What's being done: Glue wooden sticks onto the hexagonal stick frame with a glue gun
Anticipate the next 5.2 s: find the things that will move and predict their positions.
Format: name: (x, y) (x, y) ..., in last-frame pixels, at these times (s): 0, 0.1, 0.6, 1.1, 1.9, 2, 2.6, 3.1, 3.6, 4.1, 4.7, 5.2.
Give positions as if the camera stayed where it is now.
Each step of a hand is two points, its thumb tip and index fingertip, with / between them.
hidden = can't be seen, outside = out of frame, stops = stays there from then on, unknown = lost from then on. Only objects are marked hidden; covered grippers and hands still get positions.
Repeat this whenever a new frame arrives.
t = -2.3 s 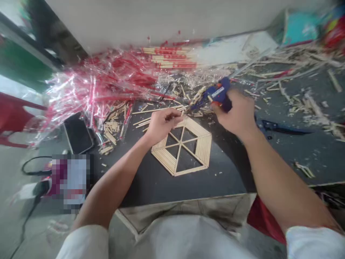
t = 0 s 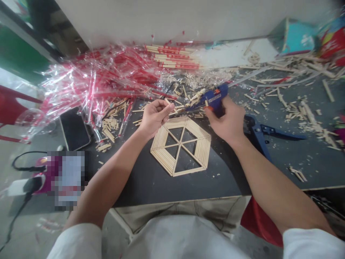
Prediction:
blue hot glue gun: (213, 97) (214, 97) (215, 97) (216, 97) (216, 97) (216, 97) (221, 95) (224, 93) stops
short wooden stick: (176, 110) (176, 110) (176, 110) (177, 110) (177, 110) (176, 110) (178, 110) (178, 116) (181, 120) (179, 119) (176, 121) (176, 121)
left hand: (178, 103)/(167, 109) (178, 103)/(167, 109) (177, 103)/(168, 109) (178, 104)/(171, 109) (177, 104)/(170, 108) (177, 104)/(170, 108) (179, 106)/(171, 108) (185, 118)/(179, 118) (191, 126)/(184, 124) (180, 116)/(175, 115) (176, 113)/(174, 113) (176, 114)/(174, 114)
right hand: (206, 109)/(210, 105) (205, 109)/(211, 106) (205, 109)/(211, 106) (207, 109)/(212, 106) (206, 110)/(213, 108) (206, 110)/(212, 108) (207, 108)/(215, 103) (217, 102)/(221, 97) (185, 124)/(187, 118) (186, 122)/(191, 117) (181, 126)/(180, 128) (181, 127)/(177, 132)

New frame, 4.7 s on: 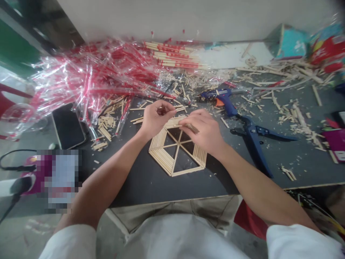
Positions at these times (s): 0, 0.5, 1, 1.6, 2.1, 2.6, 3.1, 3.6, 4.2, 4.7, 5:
right hand: (180, 126)/(179, 127) (179, 127)/(176, 132) (177, 127)/(175, 129) (176, 126)/(174, 126) (174, 126)/(173, 126) (174, 127)/(173, 129) stops

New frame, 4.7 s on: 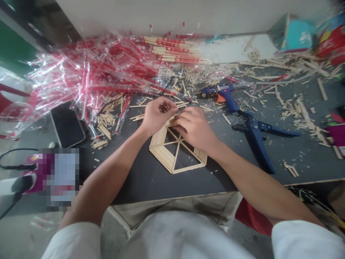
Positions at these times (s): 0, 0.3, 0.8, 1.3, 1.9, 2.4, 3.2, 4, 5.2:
short wooden stick: (173, 117) (173, 117) (173, 118) (173, 117) (181, 115) (181, 115) (183, 114) (182, 115) (174, 118)
left hand: (175, 110)/(174, 110) (175, 110)/(174, 110) (175, 110)/(174, 110) (174, 110)/(174, 110) (179, 124)/(176, 126) (178, 124)/(173, 131) (180, 123)/(175, 130) (178, 124)/(176, 129) (167, 116)/(166, 118)
right hand: (173, 125)/(171, 129) (173, 124)/(172, 128) (173, 124)/(172, 130) (176, 123)/(175, 125) (189, 119)/(187, 120) (189, 119)/(187, 120) (190, 119)/(187, 120) (189, 119)/(186, 119) (180, 122)/(178, 123)

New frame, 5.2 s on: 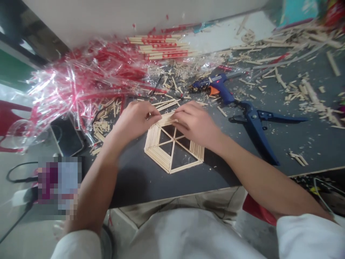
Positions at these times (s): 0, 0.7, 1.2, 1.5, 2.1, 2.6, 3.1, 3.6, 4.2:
left hand: (159, 116)/(158, 119) (161, 121)/(162, 122) (161, 123)/(161, 121) (162, 124)/(161, 121) (159, 128)/(160, 127) (159, 127)/(161, 128) (159, 127)/(160, 128) (157, 127)/(161, 128) (160, 124)/(160, 125)
right hand: (172, 121)/(171, 123) (166, 125)/(164, 127) (165, 125)/(165, 129) (165, 125)/(165, 130) (165, 125)/(166, 131) (166, 125)/(167, 131) (165, 125)/(167, 130) (165, 126)/(167, 130) (167, 124)/(167, 127)

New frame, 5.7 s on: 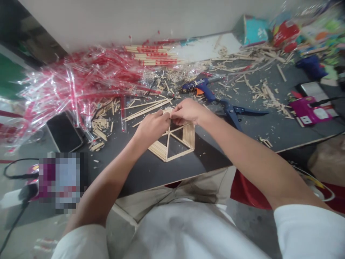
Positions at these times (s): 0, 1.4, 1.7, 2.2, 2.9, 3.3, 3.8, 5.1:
left hand: (163, 122)/(163, 126) (161, 121)/(162, 124) (163, 120)/(163, 124) (165, 121)/(162, 123) (166, 121)/(165, 124) (166, 121)/(164, 127) (166, 119)/(167, 123) (153, 118)/(155, 121)
right hand: (170, 118)/(172, 118) (166, 121)/(171, 116) (167, 120)/(172, 117) (177, 104)/(179, 108) (174, 111)/(173, 114) (172, 110)/(174, 115) (174, 107)/(176, 114) (170, 115)/(169, 120)

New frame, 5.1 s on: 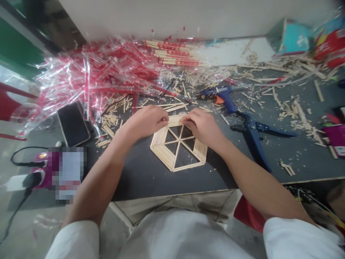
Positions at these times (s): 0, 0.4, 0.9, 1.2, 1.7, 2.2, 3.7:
left hand: (166, 121)/(166, 125) (166, 121)/(166, 125) (166, 120)/(166, 125) (167, 122)/(167, 125) (167, 124)/(168, 123) (168, 123)/(169, 124) (179, 125)/(176, 129)
right hand: (183, 121)/(181, 125) (191, 114)/(187, 117) (184, 122)/(183, 123) (184, 122)/(184, 125) (185, 121)/(185, 125) (185, 118)/(184, 121) (195, 108)/(199, 117)

